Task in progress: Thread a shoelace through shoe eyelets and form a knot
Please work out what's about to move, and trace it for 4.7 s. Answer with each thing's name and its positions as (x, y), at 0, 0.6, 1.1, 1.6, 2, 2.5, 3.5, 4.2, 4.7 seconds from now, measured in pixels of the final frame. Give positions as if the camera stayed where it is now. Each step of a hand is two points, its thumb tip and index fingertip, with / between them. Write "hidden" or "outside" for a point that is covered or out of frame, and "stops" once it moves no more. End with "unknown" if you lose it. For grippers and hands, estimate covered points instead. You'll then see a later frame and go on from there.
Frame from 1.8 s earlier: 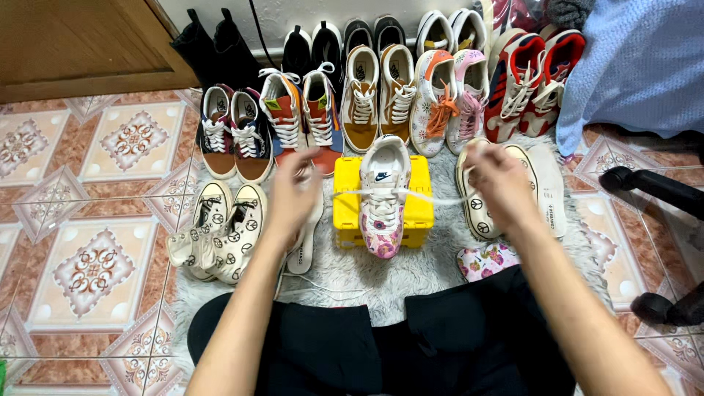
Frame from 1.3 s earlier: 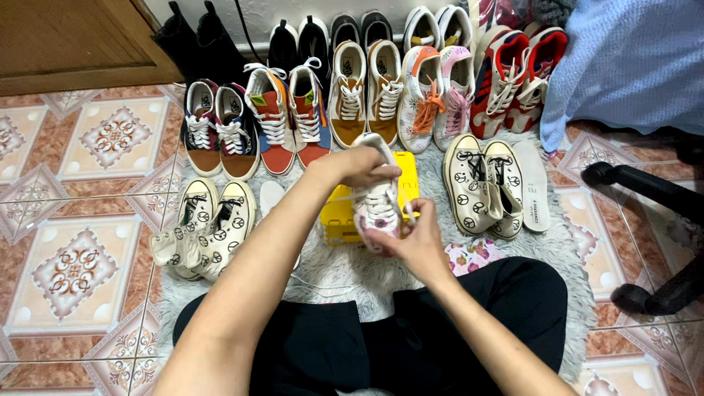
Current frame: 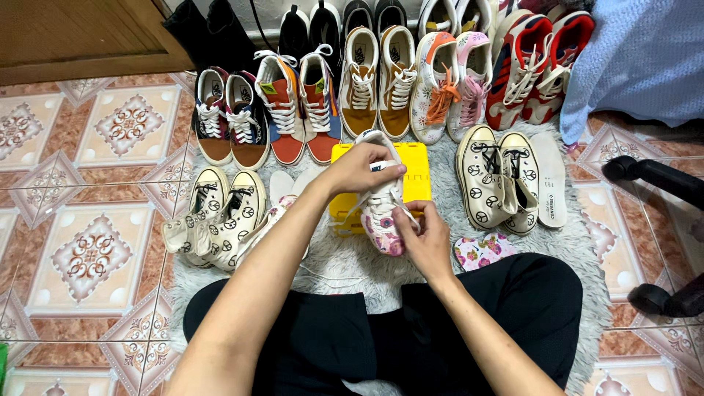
left hand: (404, 170)/(396, 174) (402, 165)/(390, 177) (404, 164)/(389, 175) (390, 167)/(384, 173) (388, 168)/(381, 170) (392, 163)/(392, 158) (380, 158)/(388, 156) (377, 170)/(376, 158) (367, 208)/(368, 203)
right hand: (395, 211)/(405, 209) (366, 232)/(405, 195) (367, 235)/(399, 214) (370, 235)/(401, 216) (370, 233)/(402, 208) (374, 200)/(379, 190) (387, 209)/(396, 189) (393, 208)/(407, 176) (395, 124)/(395, 107)

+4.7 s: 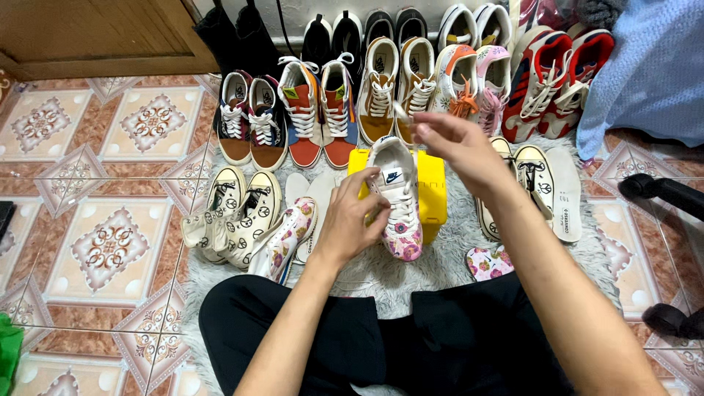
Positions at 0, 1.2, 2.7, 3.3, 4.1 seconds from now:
white shoelace: (399, 202) (406, 206) (384, 229) (393, 200) (395, 206)
left hand: (386, 212)/(386, 207) (401, 198)/(398, 200) (419, 210)/(419, 176) (372, 187)/(379, 174) (390, 193)/(388, 185)
right hand: (419, 131)/(418, 115) (413, 200)/(406, 186) (383, 322)/(380, 299) (405, 196)/(396, 185) (395, 220)/(411, 217)

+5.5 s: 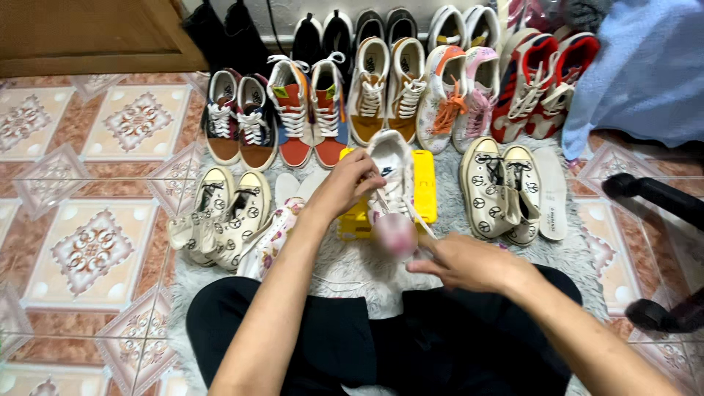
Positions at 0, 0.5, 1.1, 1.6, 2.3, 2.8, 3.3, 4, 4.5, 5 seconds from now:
white Nike sneaker with pink floral toe: (392, 194) (387, 189) (390, 189) (388, 189) (386, 190) (389, 192) (391, 191) (380, 193) (381, 183) (383, 186)
white shoelace: (400, 205) (404, 209) (403, 191) (395, 198) (392, 194) (394, 197) (401, 198) (380, 199) (387, 190) (382, 179)
left hand: (385, 184)/(377, 180) (379, 182)/(374, 179) (393, 200)/(392, 195) (388, 202)/(388, 199) (400, 201)/(386, 198) (399, 201)/(393, 200) (408, 204)/(395, 194) (374, 193)/(375, 196) (410, 189)/(385, 194) (345, 154)/(351, 167)
right hand: (411, 278)/(417, 274) (447, 279)/(431, 293) (428, 190)/(418, 179) (398, 202)/(392, 183) (394, 206)/(393, 173) (386, 214)/(390, 184) (393, 212)/(394, 175) (386, 211)/(405, 182) (391, 199)/(407, 193) (398, 196)/(406, 201)

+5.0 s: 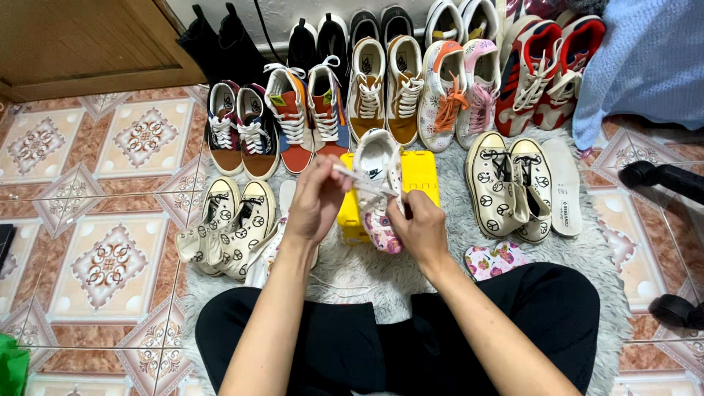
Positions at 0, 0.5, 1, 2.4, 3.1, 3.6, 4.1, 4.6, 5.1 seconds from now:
white shoelace: (372, 187) (395, 199) (367, 199) (373, 203) (378, 203) (375, 199) (391, 193) (385, 199) (367, 226)
left hand: (333, 164)/(340, 177) (399, 201)/(390, 186) (348, 141)/(353, 143) (365, 201)/(362, 200) (365, 204)/(367, 191) (371, 196)/(365, 191) (371, 196)/(369, 196) (372, 188)/(369, 189) (370, 197)/(364, 196)
right hand: (395, 200)/(404, 205) (393, 201)/(402, 201) (389, 200)/(396, 206) (390, 198)/(405, 187) (405, 194)/(400, 184) (381, 215)/(375, 210) (372, 200)/(370, 209) (359, 218)/(364, 213) (316, 328)/(311, 331)

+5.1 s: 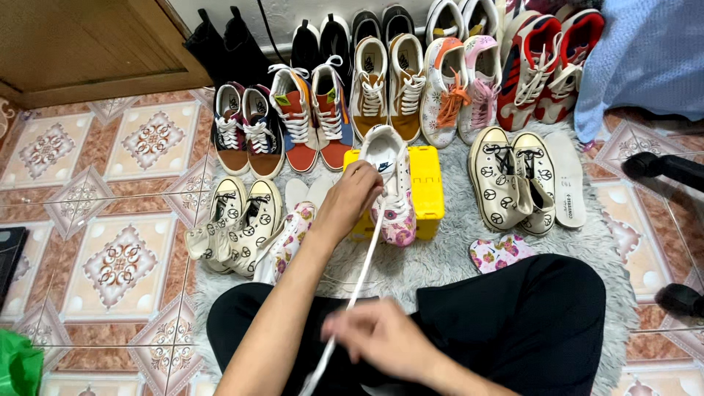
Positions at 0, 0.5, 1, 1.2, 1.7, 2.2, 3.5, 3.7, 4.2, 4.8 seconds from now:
white shoelace: (381, 217) (389, 202) (393, 204) (392, 201) (401, 197) (404, 203) (409, 193) (409, 194) (425, 195) (423, 188)
left hand: (381, 189)/(375, 189) (369, 192)/(381, 178) (364, 198)/(388, 181) (345, 205)/(364, 186) (369, 221)/(375, 206) (391, 214)/(404, 195) (403, 185)/(410, 182) (406, 184)/(410, 183) (399, 188)/(396, 186) (397, 186)/(394, 186)
right hand: (333, 315)/(327, 319) (398, 248)/(373, 246) (378, 246)/(375, 248) (375, 246)/(376, 250) (484, 152)/(474, 145) (498, 159)/(485, 162) (417, 180)/(418, 183) (417, 180)/(415, 182) (493, 199)/(482, 198) (512, 154)/(504, 163)

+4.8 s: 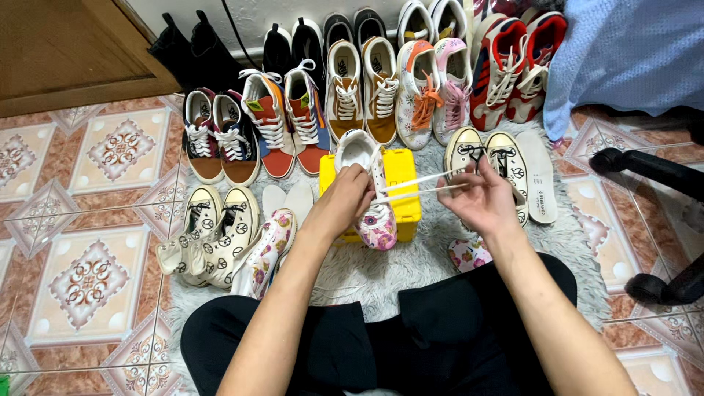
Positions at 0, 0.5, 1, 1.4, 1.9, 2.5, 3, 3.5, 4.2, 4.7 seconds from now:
white Nike sneaker with pink floral toe: (368, 189) (369, 192) (360, 194) (358, 196) stops
white shoelace: (398, 192) (381, 203) (364, 207) (338, 200) (328, 203) (338, 201) (332, 245) (363, 219) (362, 207) (350, 207)
left hand: (371, 192)/(369, 193) (375, 195)/(370, 194) (353, 197)/(349, 197) (266, 198)/(262, 197) (141, 204)/(140, 207) (164, 214)/(165, 214) (261, 350)/(271, 345) (332, 212)/(339, 207) (343, 195)/(352, 180) (348, 189)/(343, 188)
right hand: (483, 156)/(475, 166) (401, 176)/(381, 160) (362, 192)/(351, 193) (376, 194)/(378, 205) (375, 196)/(390, 205) (379, 192)/(387, 203) (378, 221)/(376, 215) (401, 316)/(408, 311) (370, 199)/(370, 190) (362, 227)/(367, 224)

